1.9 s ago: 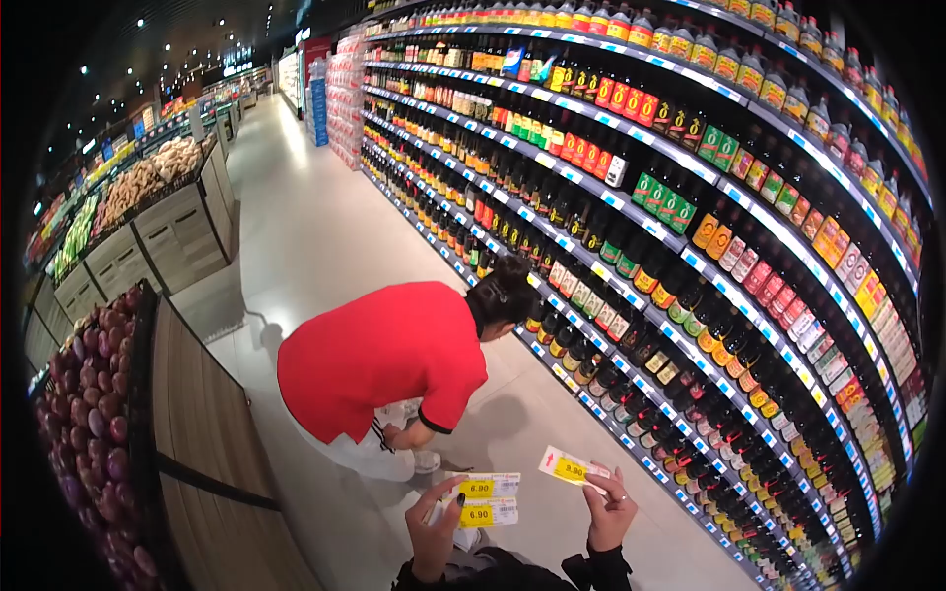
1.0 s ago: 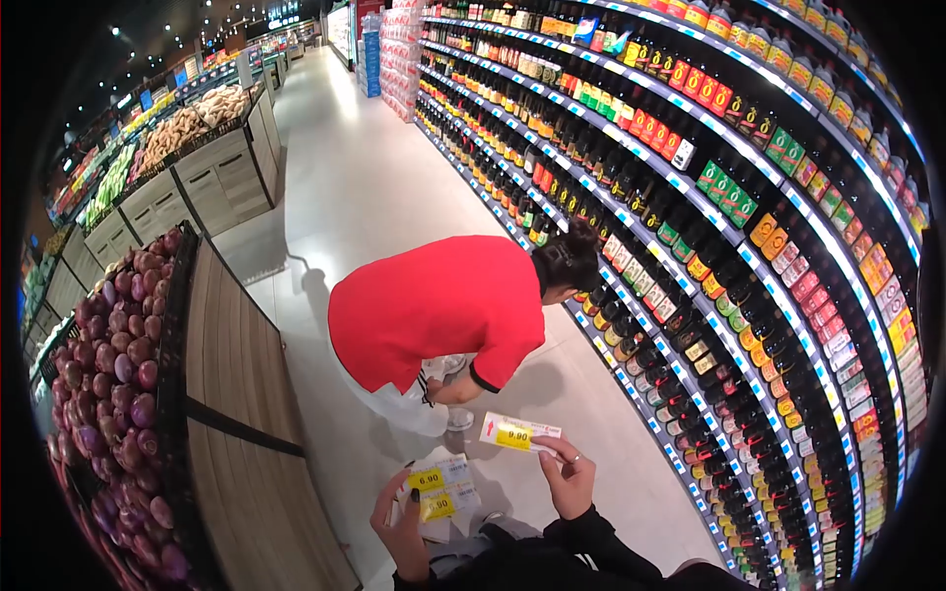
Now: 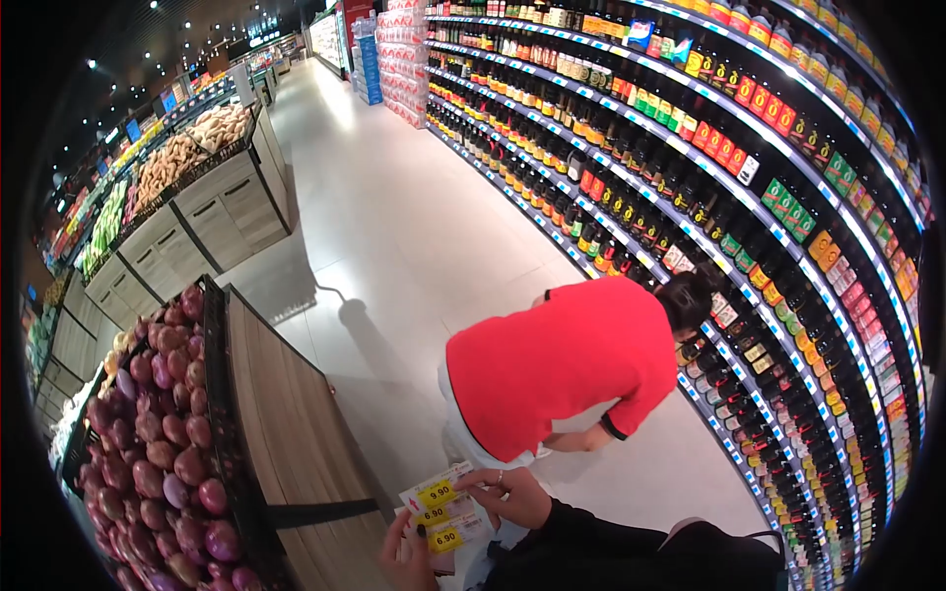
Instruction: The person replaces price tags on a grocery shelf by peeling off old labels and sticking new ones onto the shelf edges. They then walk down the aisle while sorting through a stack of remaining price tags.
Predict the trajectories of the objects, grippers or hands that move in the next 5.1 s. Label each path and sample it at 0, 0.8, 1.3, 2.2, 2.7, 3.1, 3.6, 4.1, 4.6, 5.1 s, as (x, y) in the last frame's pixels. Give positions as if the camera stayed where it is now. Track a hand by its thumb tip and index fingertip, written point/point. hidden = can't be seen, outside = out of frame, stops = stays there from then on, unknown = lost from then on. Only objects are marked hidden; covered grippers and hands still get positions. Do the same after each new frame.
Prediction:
single yellow 9.90 price tag: (439, 489) (436, 312) (367, 225) (397, 124) (402, 96) (407, 87) (418, 78) (400, 71) (390, 70) (386, 60)
double yellow 6.90 price tag sheet: (448, 526) (415, 326) (355, 247) (392, 126) (399, 97) (404, 88) (415, 78) (397, 72) (387, 70) (384, 61)
left hand: (417, 529)/(408, 512) (398, 313)/(406, 307) (349, 238)/(354, 237) (386, 126)/(391, 125) (395, 96)/(399, 95) (400, 87)/(403, 87) (412, 77)/(413, 78) (395, 71)/(397, 72) (386, 68)/(387, 71) (382, 59)/(383, 60)
right hand: (476, 489)/(459, 486) (450, 327)/(448, 321) (374, 220)/(373, 215) (407, 124)/(411, 123) (410, 96)/(414, 96) (415, 88)/(418, 89) (424, 78)/(428, 79) (407, 72)/(408, 72) (394, 70)/(395, 71) (390, 61)/(390, 62)

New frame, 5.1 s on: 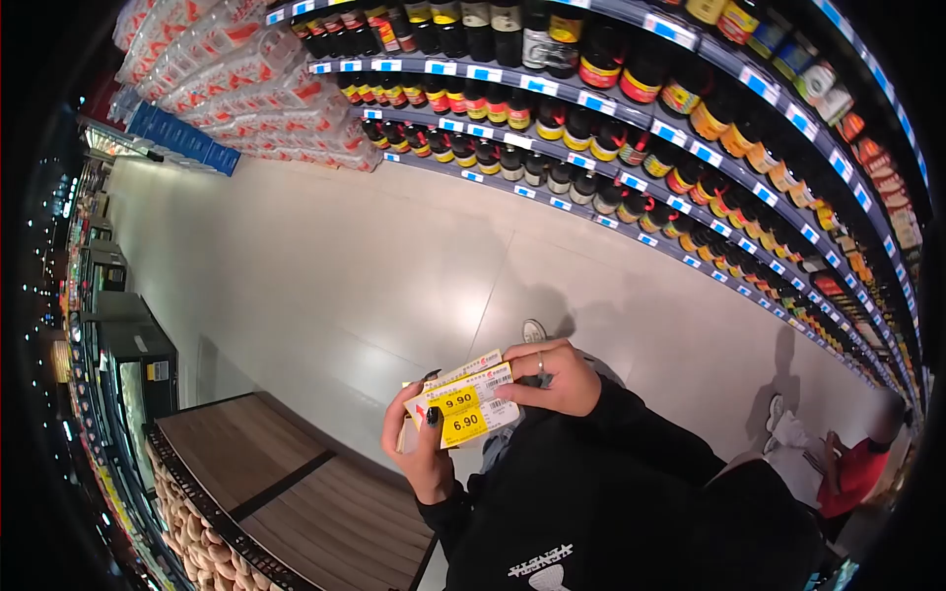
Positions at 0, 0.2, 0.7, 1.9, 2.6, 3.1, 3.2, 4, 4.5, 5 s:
single yellow 9.90 price tag: (461, 396) (392, 348) (271, 251) (266, 223) (270, 227) (273, 231) (276, 233) (268, 239) (267, 243) (256, 228)
double yellow 6.90 price tag sheet: (471, 417) (400, 368) (268, 267) (263, 237) (268, 243) (272, 249) (274, 250) (265, 258) (267, 260) (316, 204)
left hand: (435, 412)/(416, 383) (369, 367)/(356, 342) unknown
right hand: (507, 394)/(507, 384) (429, 346)/(433, 336) (286, 260)/(291, 255) (267, 229)/(273, 224) (279, 232)/(286, 224) (282, 237)/(292, 229) (284, 239)/(293, 231) (280, 244)/(287, 240) (282, 256)/(288, 238) (331, 220)/(341, 195)

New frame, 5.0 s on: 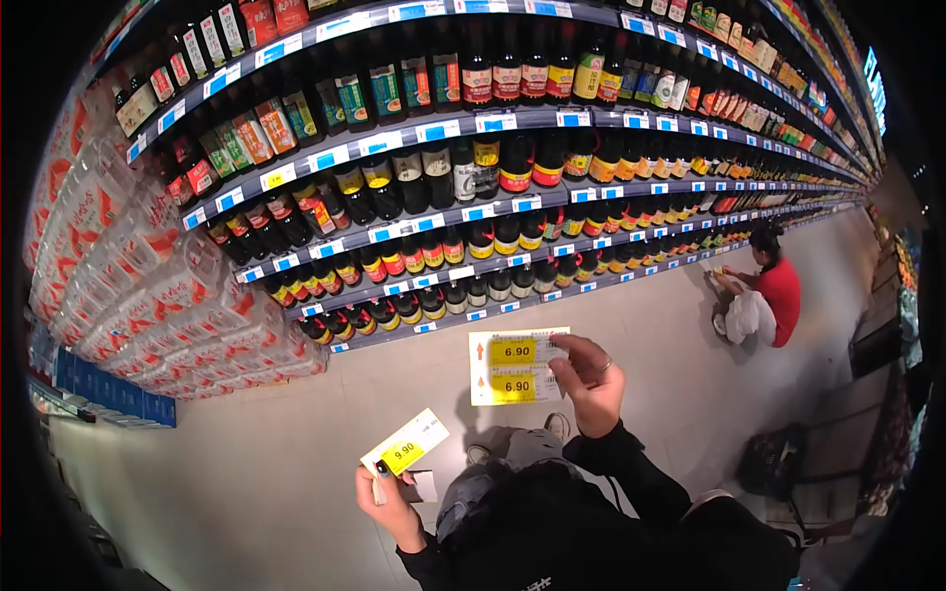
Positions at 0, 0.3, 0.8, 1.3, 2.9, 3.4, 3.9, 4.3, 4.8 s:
single yellow 9.90 price tag: (405, 445) (411, 449) (422, 463) (435, 469) hidden (815, 353) (856, 352) (871, 347) hidden
double yellow 6.90 price tag sheet: (519, 366) (525, 380) (521, 398) (517, 410) hidden (830, 353) (862, 353) (873, 347) (876, 319)
small stack of white labels: (414, 486) (424, 489) (437, 500) (446, 505) hidden hidden hidden hidden hidden
left hand: (380, 463)/(387, 476) (382, 470)/(385, 474) (392, 483)/(392, 474) (405, 487)/(402, 481) unknown
right hand: (553, 367)/(552, 342) (561, 378)/(564, 347) (560, 393)/(562, 359) (556, 402)/(554, 371) unknown

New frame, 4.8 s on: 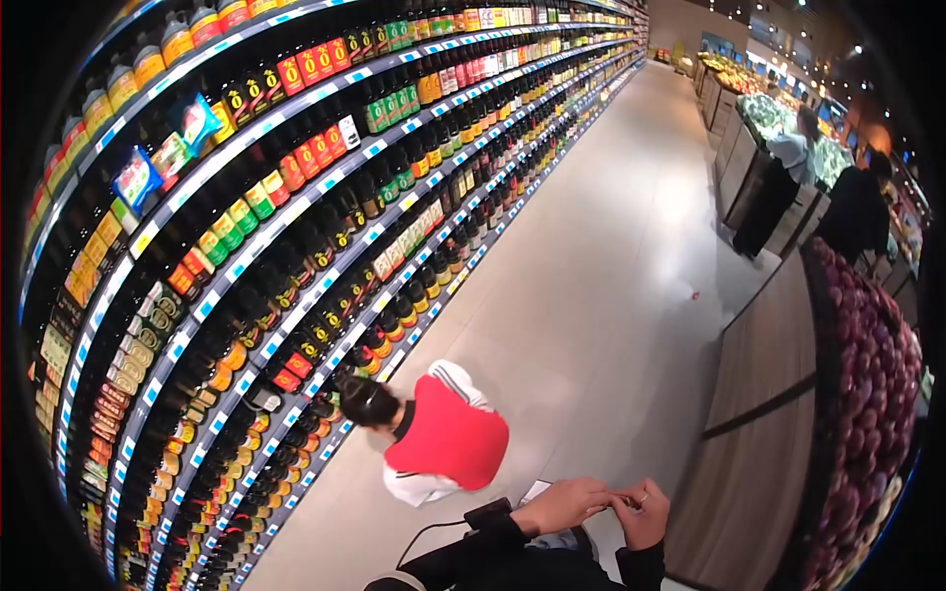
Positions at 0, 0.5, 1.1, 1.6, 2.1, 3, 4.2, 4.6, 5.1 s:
double yellow 6.90 price tag sheet: (604, 504) (665, 305) (642, 192) (627, 145) (633, 121) (631, 91) (621, 71) stops
left hand: (601, 511)/(612, 500) (654, 314)/(655, 311) (633, 192)/(633, 191) (618, 142)/(617, 144) (635, 116)/(633, 117) (628, 88)/(628, 89) (617, 68)/(618, 68) stops
right hand: (615, 500)/(619, 495) (678, 298)/(681, 294) (635, 191)/(636, 191) (636, 146)/(637, 146) (638, 121)/(638, 121) (638, 92)/(638, 92) (626, 73)/(625, 74) (620, 70)/(618, 71) (623, 66)/(622, 66)

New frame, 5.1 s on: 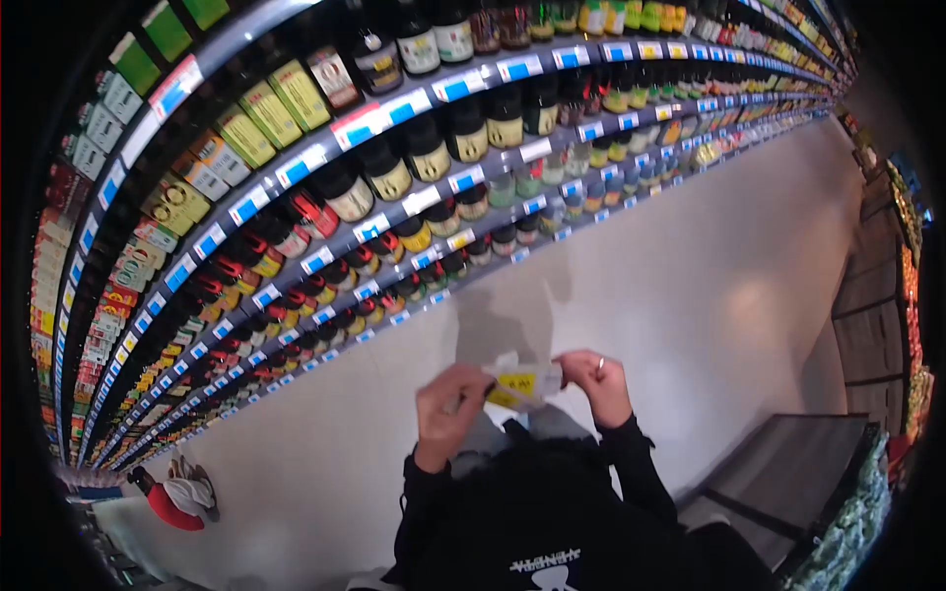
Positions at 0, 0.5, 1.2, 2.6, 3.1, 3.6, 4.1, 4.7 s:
single yellow 9.90 price tag: hidden (570, 431) (586, 441) (601, 399) (649, 385) (671, 400) (688, 416) (663, 380)
double yellow 6.90 price tag sheet: (522, 386) (571, 395) (587, 404) (606, 376) (656, 364) (682, 383) (693, 396) (678, 410)
small stack of white labels: hidden (493, 433) (511, 445) (539, 410) (598, 384) (622, 393) hidden hidden
left hand: (480, 388)/(486, 381) (521, 414)/(513, 412) (538, 431)/(529, 423) (562, 389)/(555, 390) (621, 366)/(609, 367) (637, 385)/(643, 380) (661, 408)/(669, 404) (623, 393)/(641, 385)
right hand: (566, 368)/(557, 362) (620, 391)/(615, 361) (630, 401)/(629, 362) (643, 372)/(634, 343) (685, 368)/(678, 343) (708, 388)/(706, 382) (712, 392)/(718, 383) (711, 391)/(719, 367)

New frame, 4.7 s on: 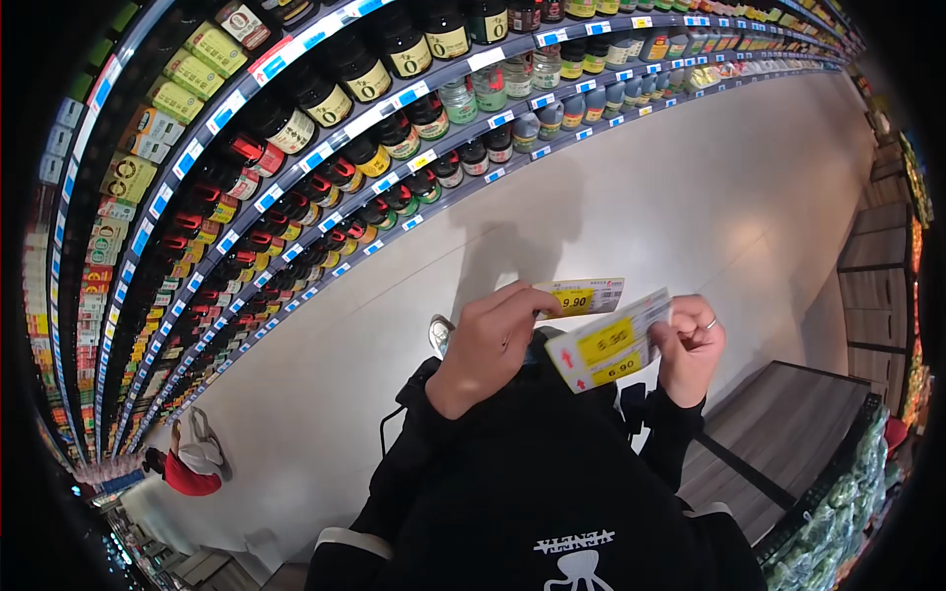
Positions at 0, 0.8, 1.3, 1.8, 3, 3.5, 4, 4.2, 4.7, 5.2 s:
double yellow 6.90 price tag sheet: (610, 344) (557, 346) (557, 317) (541, 292) hidden hidden (580, 232) (612, 239) (675, 148) (738, 94)
left hand: (521, 313)/(547, 303) (530, 314)/(527, 314) (522, 289)/(521, 290) (516, 284)/(519, 282) unknown
right hand: (660, 322)/(675, 288) (588, 303)/(600, 301) (588, 275)/(597, 271) (581, 267)/(601, 265) unknown

